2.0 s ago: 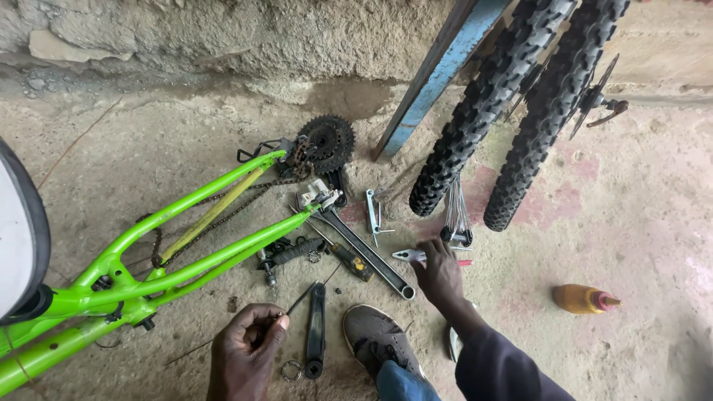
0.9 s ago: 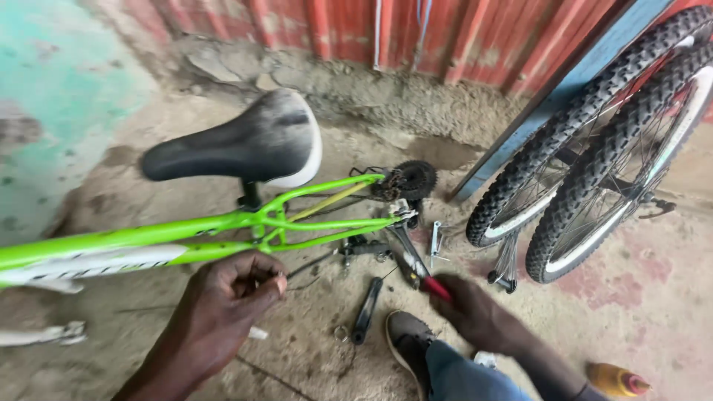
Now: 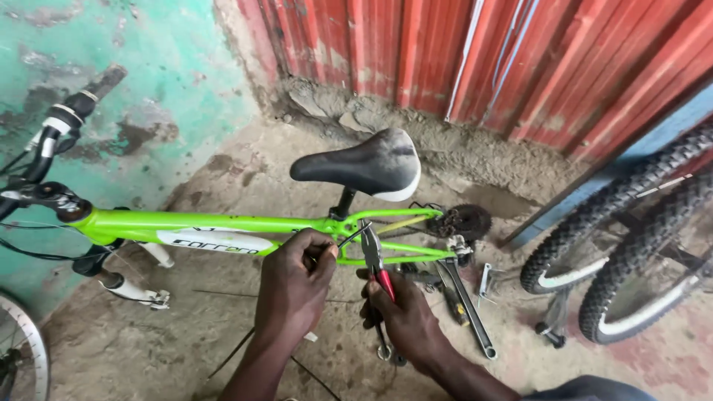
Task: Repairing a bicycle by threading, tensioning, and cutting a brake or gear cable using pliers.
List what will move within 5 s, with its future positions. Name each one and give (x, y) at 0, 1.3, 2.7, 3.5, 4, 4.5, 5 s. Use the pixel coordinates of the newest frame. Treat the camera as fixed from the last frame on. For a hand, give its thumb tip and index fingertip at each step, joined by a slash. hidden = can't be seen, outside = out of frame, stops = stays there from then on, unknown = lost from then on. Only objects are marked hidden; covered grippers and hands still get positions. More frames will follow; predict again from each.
red-handled pliers: (378, 271) (436, 254) (432, 261) (416, 258) (425, 244) (409, 253) (390, 266)
black cable housing with inner wire: (338, 246) (381, 293) (359, 257) (338, 244) (353, 243) (349, 248) (340, 245)
left hand: (333, 253)/(333, 252) (378, 278)/(377, 280) (361, 267)/(361, 257) (342, 253)/(341, 244) (350, 254)/(349, 247) (348, 259)/(344, 252) (344, 254)/(341, 247)
right hand: (372, 285)/(362, 280) (417, 259)/(413, 253) (409, 271)/(405, 269) (407, 278)/(395, 273) (414, 265)/(404, 250) (402, 275)/(395, 269) (382, 291)/(378, 288)

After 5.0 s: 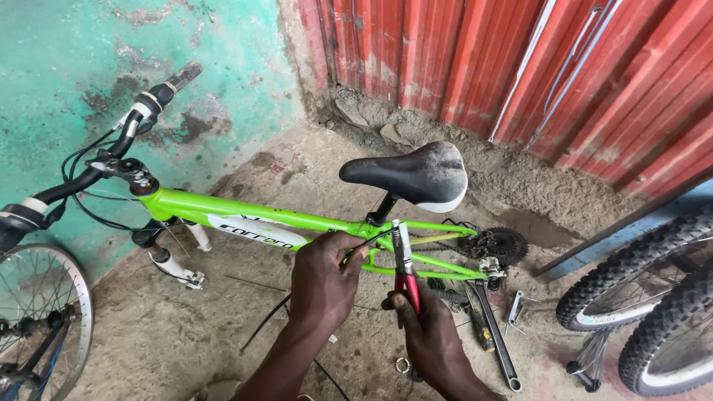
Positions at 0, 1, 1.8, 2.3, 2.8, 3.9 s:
red-handled pliers: (407, 273) (393, 277) (393, 276) (416, 263) (497, 227) (398, 281)
black cable housing with inner wire: (359, 247) (364, 262) (373, 257) (348, 256) (321, 229) (376, 261)
left hand: (363, 256)/(360, 249) (367, 274)/(368, 259) (373, 269)/(372, 266) (327, 239)/(328, 257) (253, 231)/(247, 259) (381, 272)/(379, 266)
right hand: (396, 298)/(392, 294) (390, 302)/(392, 285) (390, 304)/(388, 289) (410, 290)/(407, 286) (477, 240)/(469, 246) (397, 305)/(397, 307)

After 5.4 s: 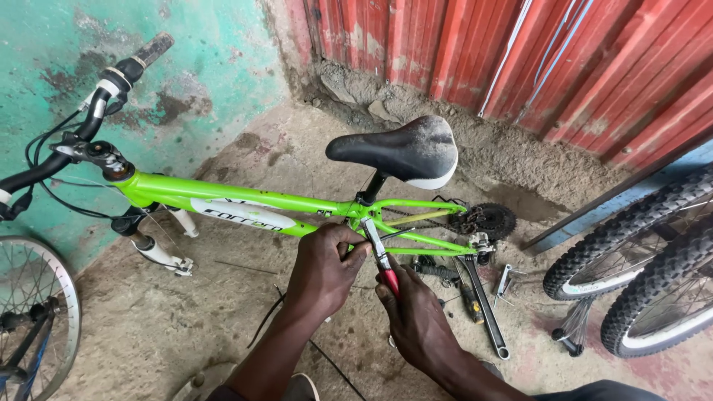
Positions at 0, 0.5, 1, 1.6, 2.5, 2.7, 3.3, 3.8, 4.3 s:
red-handled pliers: (382, 263) (379, 263) (381, 256) (400, 246) (401, 238) (421, 226) (418, 246) (398, 277) hidden
black cable housing with inner wire: (362, 244) (357, 251) (358, 248) (376, 241) (380, 230) (379, 231) (344, 254) (338, 313) hidden
left hand: (367, 254)/(362, 253) (389, 255)/(358, 260) (389, 246)/(361, 253) (403, 241)/(374, 239) (402, 234)/(383, 222) (394, 239)/(387, 217) (367, 254)/(379, 250) (350, 248)/(358, 265) (362, 233)/(371, 233)
right hand: (380, 285)/(384, 256) (379, 287)/(381, 276) (372, 284)/(384, 281) (401, 274)/(402, 265) (394, 265)/(394, 266) (401, 250)/(399, 268) (399, 257)/(394, 259) (409, 293)/(416, 282) (362, 311)/(353, 280)

